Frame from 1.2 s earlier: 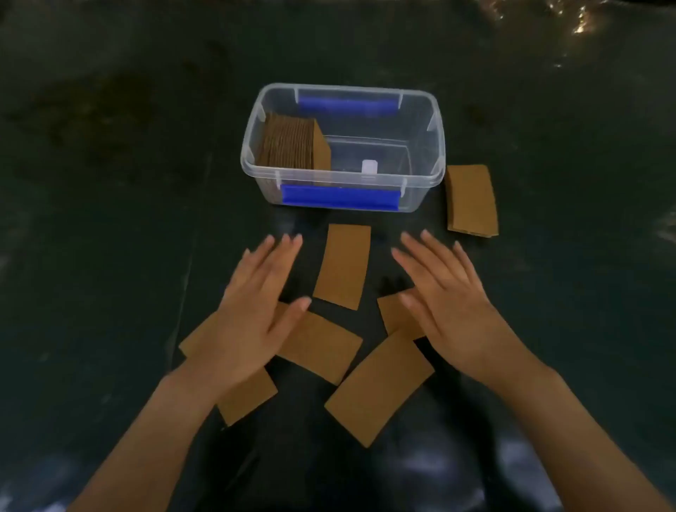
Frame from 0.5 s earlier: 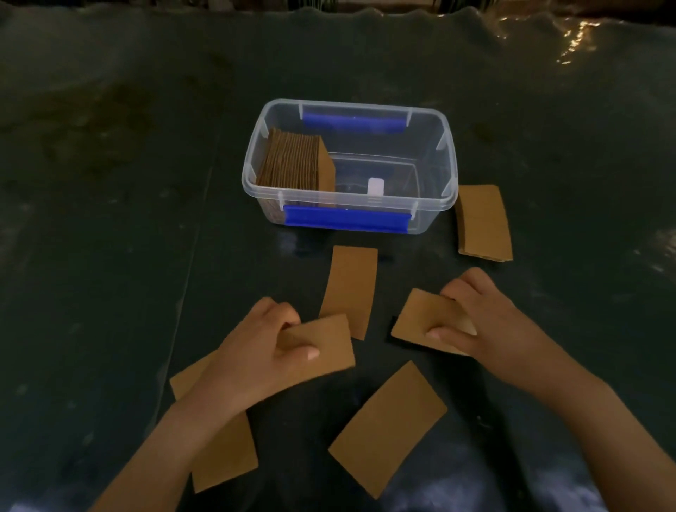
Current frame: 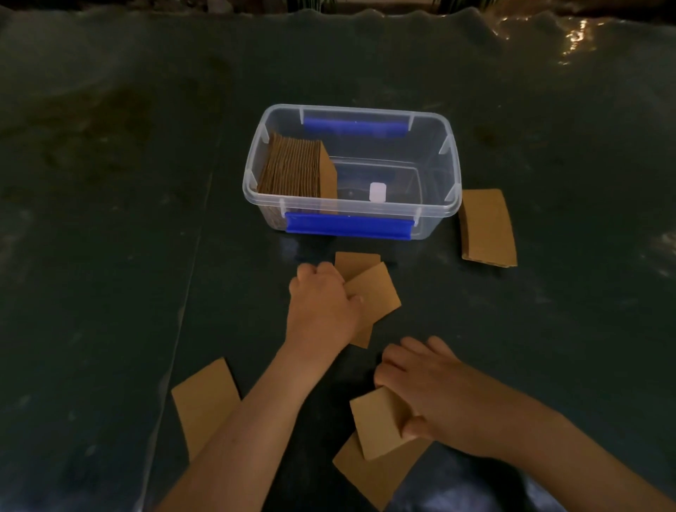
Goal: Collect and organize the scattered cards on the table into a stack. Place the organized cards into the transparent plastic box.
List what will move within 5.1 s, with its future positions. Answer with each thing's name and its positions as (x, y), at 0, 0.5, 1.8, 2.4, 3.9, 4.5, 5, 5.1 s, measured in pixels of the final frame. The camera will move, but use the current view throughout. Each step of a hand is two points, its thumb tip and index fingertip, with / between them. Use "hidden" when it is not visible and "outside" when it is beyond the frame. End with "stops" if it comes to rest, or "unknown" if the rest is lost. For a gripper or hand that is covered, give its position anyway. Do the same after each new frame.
brown cardboard card: (355, 296) (342, 305) (104, 341) hidden hidden hidden hidden hidden
brown cardboard card: (361, 299) (349, 289) (93, 344) hidden hidden hidden hidden hidden
brown cardboard card: (396, 418) (409, 364) (112, 374) hidden hidden hidden hidden hidden
brown cardboard card: (386, 456) (382, 392) hidden hidden hidden hidden hidden hidden
brown cardboard card: (214, 417) (214, 417) (200, 424) (425, 274) hidden hidden hidden hidden
stack of brown cardboard cards: (488, 228) (488, 228) (488, 228) (488, 228) (527, 229) (313, 322) (322, 337) (323, 334)
left hand: (358, 293)/(341, 278) (345, 283)/(318, 247) (105, 333)/(96, 318) (387, 234)/(396, 224) (521, 259)/(492, 223) (300, 356)/(260, 283) (297, 366)/(228, 290) (294, 366)/(232, 289)
right hand: (391, 423)/(372, 380) (400, 364)/(409, 333) (188, 421)/(243, 355) (414, 266)/(439, 243) (543, 233)/(529, 191) (336, 338)/(354, 290) (337, 370)/(367, 291) (340, 366)/(367, 290)

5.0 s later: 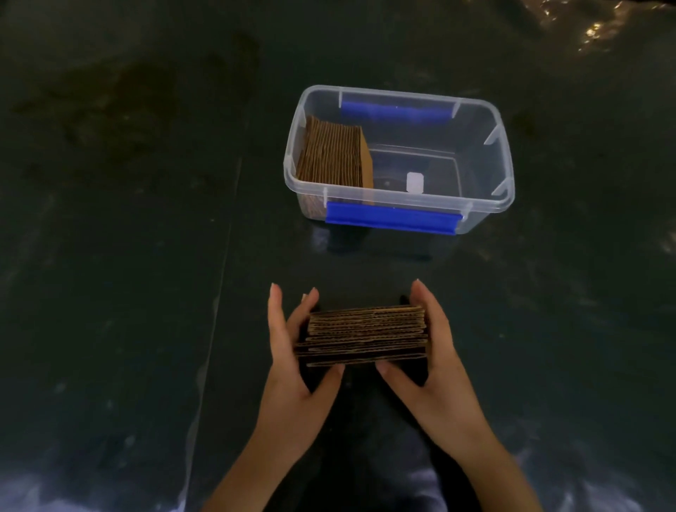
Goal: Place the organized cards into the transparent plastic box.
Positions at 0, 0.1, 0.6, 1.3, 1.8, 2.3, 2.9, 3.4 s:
stack of brown cardboard cards: (365, 334) (366, 331) (367, 328) (433, 236) (452, 147) (454, 164) (465, 168) (466, 168)
left hand: (338, 361)/(277, 284) (335, 362)/(280, 283) (331, 354)/(315, 288) (398, 268)/(407, 229) (467, 185)/(441, 153) (482, 191)/(452, 190) stops
right hand: (378, 367)/(412, 288) (382, 363)/(413, 287) (404, 351)/(406, 296) (493, 228)/(491, 188) (469, 140)/(452, 127) (475, 152)/(448, 143) (481, 141)/(462, 144) (488, 137)/(447, 123)

